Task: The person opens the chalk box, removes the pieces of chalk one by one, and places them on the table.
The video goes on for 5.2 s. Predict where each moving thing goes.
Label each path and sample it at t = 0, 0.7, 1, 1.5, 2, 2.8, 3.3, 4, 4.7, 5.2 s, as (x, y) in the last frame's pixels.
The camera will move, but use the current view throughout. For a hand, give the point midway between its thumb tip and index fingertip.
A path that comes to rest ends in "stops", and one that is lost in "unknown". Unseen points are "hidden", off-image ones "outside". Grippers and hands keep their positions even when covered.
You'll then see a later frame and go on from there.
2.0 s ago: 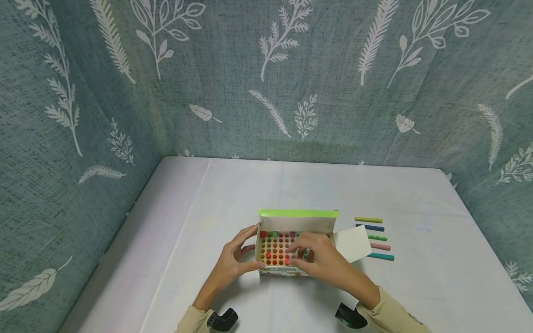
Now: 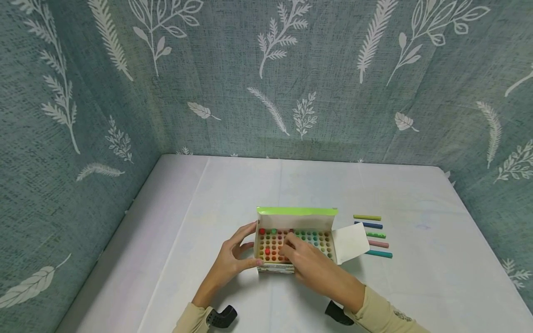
pinkish-red chalk stick: (285, 257) (287, 253) (293, 241) (305, 233) (325, 233) (370, 232) (384, 236) (393, 244) (406, 224) (405, 219)
right hand: (282, 255) (280, 247) (293, 238) (310, 231) (334, 230) (381, 227) (392, 232) (402, 237) (413, 220) (411, 216)

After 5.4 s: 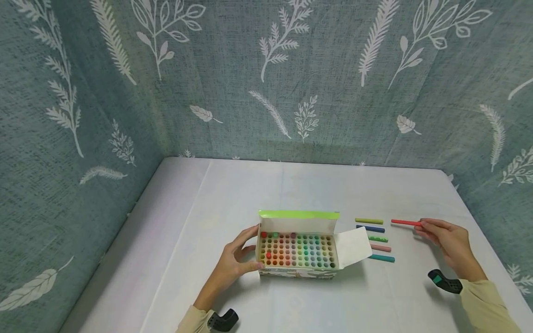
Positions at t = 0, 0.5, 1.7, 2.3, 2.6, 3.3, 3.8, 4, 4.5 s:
right hand: (412, 219) (410, 221) (402, 208) (375, 206) (354, 214) (294, 237) (283, 239) stops

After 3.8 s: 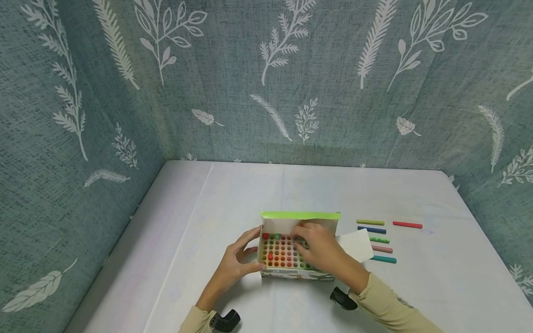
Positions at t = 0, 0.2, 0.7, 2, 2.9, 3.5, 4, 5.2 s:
purple chalk stick: (295, 237) (295, 237) hidden hidden (294, 233) (297, 234) (306, 233) (366, 214)
right hand: (285, 240) (283, 238) (284, 237) (288, 235) (286, 240) (291, 233) (303, 232) (378, 214)

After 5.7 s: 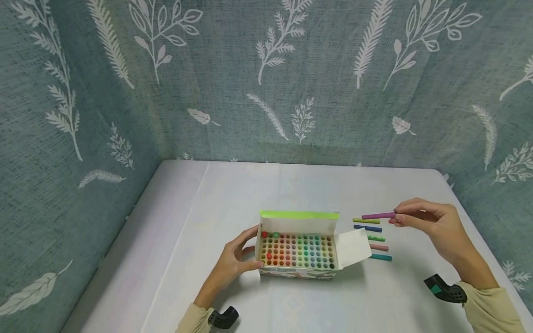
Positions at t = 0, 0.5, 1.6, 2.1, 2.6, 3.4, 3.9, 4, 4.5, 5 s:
purple chalk stick: (379, 216) (394, 220) (406, 227) (405, 232) stops
right hand: (389, 214) (403, 218) (413, 226) (410, 231) (408, 231) (403, 221) (380, 219) (373, 220) (333, 234) (296, 245)

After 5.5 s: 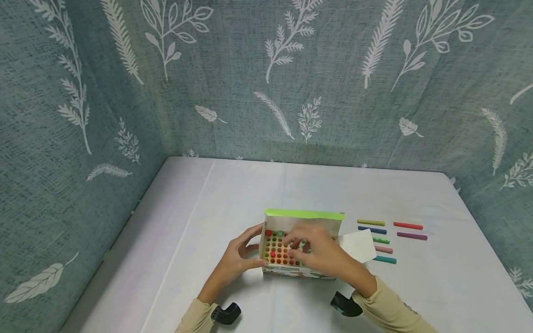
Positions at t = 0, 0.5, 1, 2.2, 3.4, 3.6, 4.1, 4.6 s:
orange-red chalk stick: (273, 253) (273, 253) (272, 254) (278, 248) (304, 232) (312, 230) (340, 225) (360, 223)
right hand: (278, 249) (264, 255) (262, 254) (266, 251) (307, 227) (319, 225) (350, 221) (370, 220)

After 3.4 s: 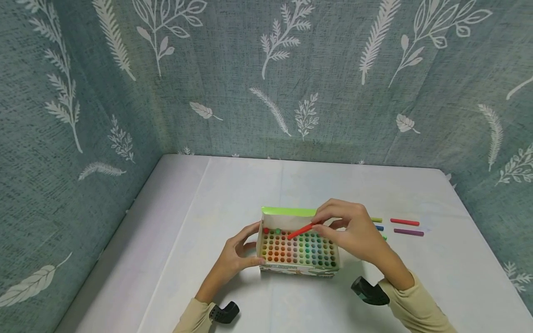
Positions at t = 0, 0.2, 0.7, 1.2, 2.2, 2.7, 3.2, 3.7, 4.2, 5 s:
orange-red chalk stick: (301, 230) (310, 228) (338, 223) (357, 221) (394, 222) (406, 224) (414, 231) (418, 237) (415, 241) (411, 243)
right hand: (305, 226) (317, 224) (347, 220) (368, 218) (406, 219) (419, 221) (424, 227) (428, 230) (421, 237) (417, 240)

